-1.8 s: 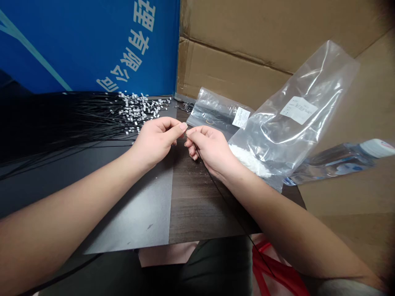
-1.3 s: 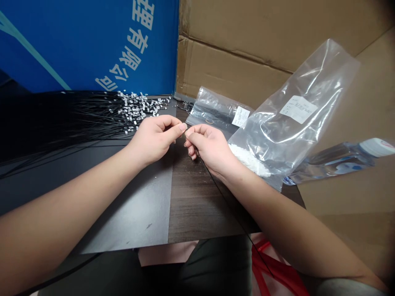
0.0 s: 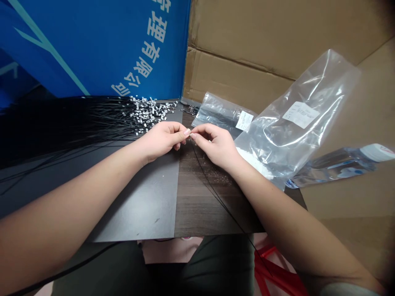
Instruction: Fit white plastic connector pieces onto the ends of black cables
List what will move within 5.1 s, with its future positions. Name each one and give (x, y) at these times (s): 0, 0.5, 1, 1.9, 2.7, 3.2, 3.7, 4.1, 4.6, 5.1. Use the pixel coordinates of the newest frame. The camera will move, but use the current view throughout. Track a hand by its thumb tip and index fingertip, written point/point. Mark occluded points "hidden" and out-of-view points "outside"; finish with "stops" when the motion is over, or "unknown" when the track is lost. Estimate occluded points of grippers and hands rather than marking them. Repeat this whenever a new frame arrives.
thin black cable: (218, 198) (204, 203) (190, 203) (190, 202) (189, 201) (189, 201) (189, 202) (188, 201) (185, 202) (181, 202)
left hand: (197, 134)/(186, 141) (200, 137)/(193, 141) (193, 138)/(192, 141) (194, 138)/(193, 142) (189, 140)/(191, 142) stops
right hand: (192, 135)/(190, 137) (197, 129)/(196, 132) (194, 129)/(195, 135) (194, 132)/(198, 138) (193, 133)/(198, 139) (191, 133)/(197, 139) (191, 133)/(198, 138) (192, 135)/(198, 140) stops

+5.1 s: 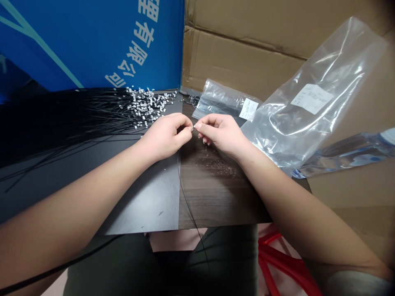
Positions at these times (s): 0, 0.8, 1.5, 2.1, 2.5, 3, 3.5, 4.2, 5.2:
thin black cable: (184, 195) (180, 193) (171, 192) (167, 192) (169, 192) (170, 193) (169, 193) (177, 188) hidden
left hand: (191, 130)/(192, 134) (195, 130)/(193, 133) (196, 127)/(193, 130) (194, 127)/(192, 130) (195, 128)/(192, 130) (194, 125)/(191, 129) (196, 126)/(192, 129) (200, 124)/(193, 131) (148, 95)/(145, 91)
right hand: (193, 128)/(197, 131) (193, 122)/(199, 129) (195, 119)/(199, 125) (193, 120)/(199, 127) (194, 122)/(198, 128) (194, 117)/(198, 124) (193, 120)/(197, 125) (192, 120)/(196, 125) (218, 108)/(217, 113)

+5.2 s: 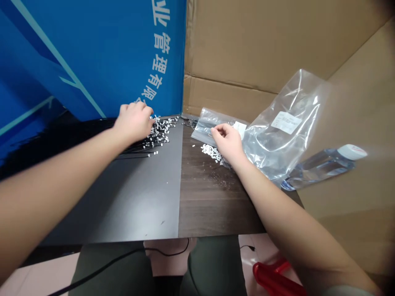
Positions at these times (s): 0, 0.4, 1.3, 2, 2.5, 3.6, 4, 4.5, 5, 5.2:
thin black cable: hidden hidden (196, 114) (211, 186) (210, 200) (216, 197) (210, 199) (207, 202) (204, 205) (209, 196)
left hand: (156, 122)/(154, 118) (225, 184)/(209, 185) (225, 188)/(210, 188) (197, 139)/(194, 138) (198, 139)/(194, 140) (197, 138)/(193, 139) (197, 139)/(194, 138) (198, 139)/(194, 140) (198, 140)/(194, 140) (191, 132)/(190, 135)
right hand: (212, 130)/(212, 134) (194, 128)/(194, 131) (201, 89)/(197, 91) (198, 134)/(201, 137) (189, 144)/(194, 147) (197, 141)/(195, 149) (196, 146)/(196, 151) (191, 141)/(194, 149) (190, 145)/(192, 148) (201, 136)/(204, 140)

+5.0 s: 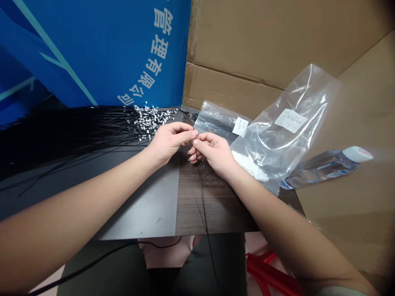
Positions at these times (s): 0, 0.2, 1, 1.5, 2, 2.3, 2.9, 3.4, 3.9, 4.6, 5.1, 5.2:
thin black cable: (204, 203) (208, 194) (220, 189) (220, 187) (219, 190) (221, 192) (229, 196) (231, 196) (232, 197) stops
small white plastic connector: (197, 134) (190, 126) (192, 131) (193, 133) (198, 132) (198, 134) stops
left hand: (200, 135)/(195, 135) (192, 126)/(190, 129) (194, 140)/(190, 146) (195, 135)/(192, 140) (203, 132)/(197, 136) (204, 134)/(199, 136) (202, 135)/(197, 137) (201, 134)/(196, 136) (201, 134)/(197, 138) stops
right hand: (191, 139)/(193, 143) (203, 130)/(206, 135) (214, 126)/(216, 130) (212, 126)/(214, 130) (202, 134)/(200, 136) (201, 134)/(198, 136) (202, 136)/(198, 138) (201, 136)/(197, 137) (203, 136)/(200, 138) stops

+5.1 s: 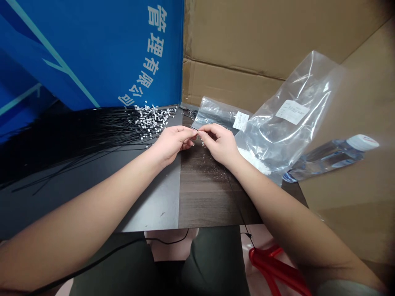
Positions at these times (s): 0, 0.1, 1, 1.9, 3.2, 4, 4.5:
left hand: (201, 132)/(196, 136) (201, 133)/(196, 136) (200, 133)/(196, 137) (192, 130)/(190, 132) (197, 132)/(193, 134) stops
right hand: (200, 133)/(198, 135) (200, 133)/(198, 135) (200, 133)/(199, 135) (198, 134)/(196, 130) (191, 136)/(196, 140) (194, 136)/(198, 140) (194, 137)/(199, 139)

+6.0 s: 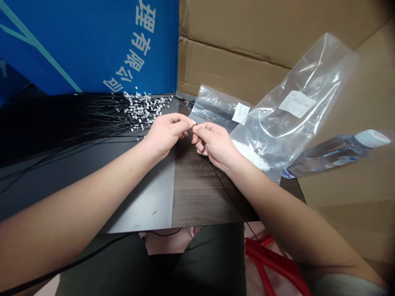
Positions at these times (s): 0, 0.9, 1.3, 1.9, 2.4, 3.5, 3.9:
thin black cable: (224, 187) (215, 189) (206, 195) (195, 196) (187, 195) stops
left hand: (193, 127)/(193, 127) (192, 123)/(188, 125) (195, 127)/(191, 129) (200, 129)/(195, 132) (197, 132)/(195, 134) (194, 134)/(196, 137) (194, 135)/(194, 139)
right hand: (191, 129)/(195, 132) (194, 120)/(195, 124) (196, 128)/(192, 128) (200, 123)/(199, 126) (199, 122)/(198, 127) (200, 126)/(202, 133) (201, 129)/(202, 134)

